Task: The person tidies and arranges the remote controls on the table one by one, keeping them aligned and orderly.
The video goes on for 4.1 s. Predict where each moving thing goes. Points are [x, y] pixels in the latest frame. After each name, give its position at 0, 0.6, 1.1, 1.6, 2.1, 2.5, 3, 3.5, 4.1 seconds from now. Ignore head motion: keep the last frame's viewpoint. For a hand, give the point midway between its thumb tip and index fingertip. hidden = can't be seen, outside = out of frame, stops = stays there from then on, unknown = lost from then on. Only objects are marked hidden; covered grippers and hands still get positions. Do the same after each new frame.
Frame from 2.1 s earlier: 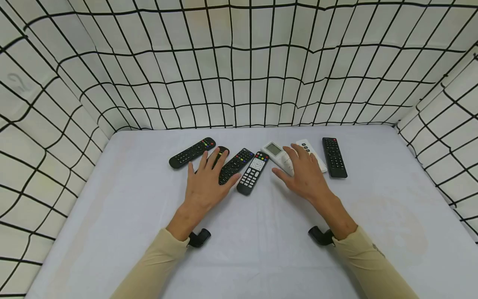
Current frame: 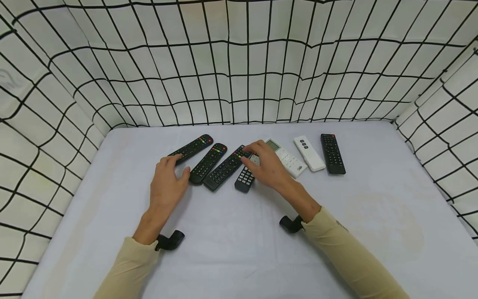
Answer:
left hand: [176, 161] [166, 163] stops
right hand: [233, 155] [226, 152] [220, 150] [216, 146] [213, 142] [208, 142] [202, 141] [199, 143] [196, 145]

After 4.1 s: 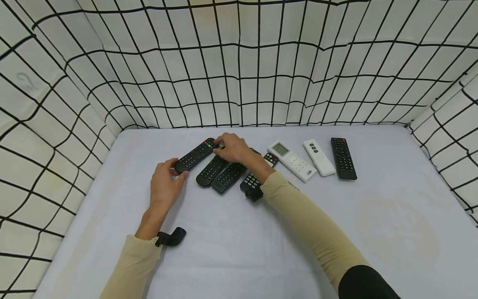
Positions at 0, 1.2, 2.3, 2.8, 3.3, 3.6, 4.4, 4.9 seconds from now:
black rounded remote control: [195, 154] [182, 160] [169, 170] stops
left hand: [173, 166] [164, 176] [155, 186] [155, 186] [154, 187] [155, 186] [181, 177] [192, 178]
right hand: [205, 147] [187, 147] [171, 157] [168, 159] [167, 161] [168, 163] [194, 146] [218, 140]

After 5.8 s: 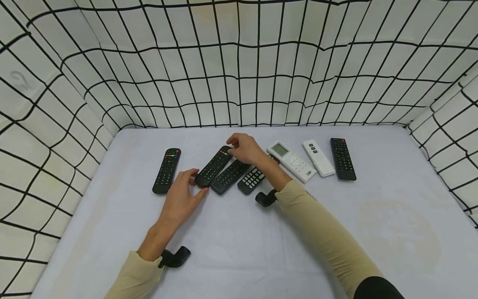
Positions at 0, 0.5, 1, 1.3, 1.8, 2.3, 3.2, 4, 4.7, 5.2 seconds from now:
black rounded remote control: [214, 166] [213, 167] [211, 168] [210, 168] [207, 169] [204, 169] [198, 171] stops
left hand: [194, 180] [194, 179] [194, 181] [194, 182] [192, 183] [191, 184] [186, 186] [183, 186] [187, 181] [203, 181]
right hand: [219, 147] [217, 149] [214, 148] [211, 149] [206, 152] [202, 152] [193, 154] [188, 156] [195, 153] [215, 144]

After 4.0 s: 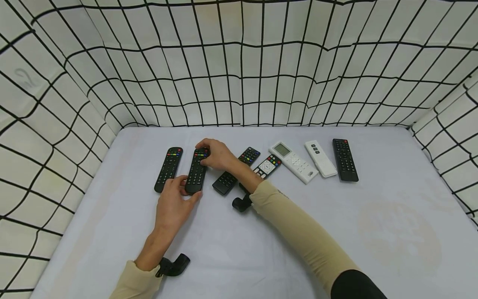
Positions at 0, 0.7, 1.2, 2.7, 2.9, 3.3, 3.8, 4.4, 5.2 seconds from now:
left hand: [185, 185] [189, 180] [205, 180] [215, 186] [214, 186] [215, 186] [217, 187] [218, 189] [214, 191]
right hand: [190, 155] [197, 152] [217, 143] [246, 149] [243, 150] [242, 150] [240, 146] [233, 148] [225, 150]

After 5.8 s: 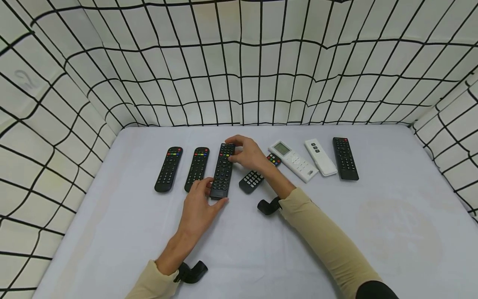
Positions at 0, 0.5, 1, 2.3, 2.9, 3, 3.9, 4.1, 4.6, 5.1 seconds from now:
white remote with display: [294, 160] [294, 160] [294, 160] [294, 160] [294, 160] [294, 160] [283, 149] [287, 148] [295, 155] [298, 158]
left hand: [211, 190] [212, 191] [212, 191] [234, 189] [238, 188] [239, 187] [239, 184] stops
right hand: [218, 151] [216, 154] [216, 154] [249, 148] [263, 155] [265, 155] [266, 160] [267, 160] [263, 159] [260, 155]

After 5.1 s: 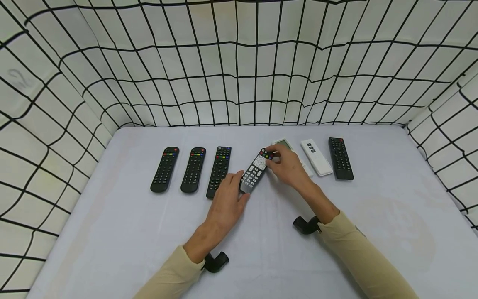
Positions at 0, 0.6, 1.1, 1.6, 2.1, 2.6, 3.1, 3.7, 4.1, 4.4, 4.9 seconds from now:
dark remote with white buttons: [255, 170] [252, 171] [250, 171] [249, 171] [249, 171] [248, 172] [246, 172] [249, 161] stops
left hand: [238, 182] [240, 184] [239, 185] [238, 184] [238, 185] [238, 186] [237, 186] [241, 179] [252, 174] [258, 170] [263, 163]
right hand: [257, 155] [248, 156] [245, 155] [243, 154] [241, 155] [240, 155] [238, 156] [250, 153] [267, 153] [276, 155] [287, 163]

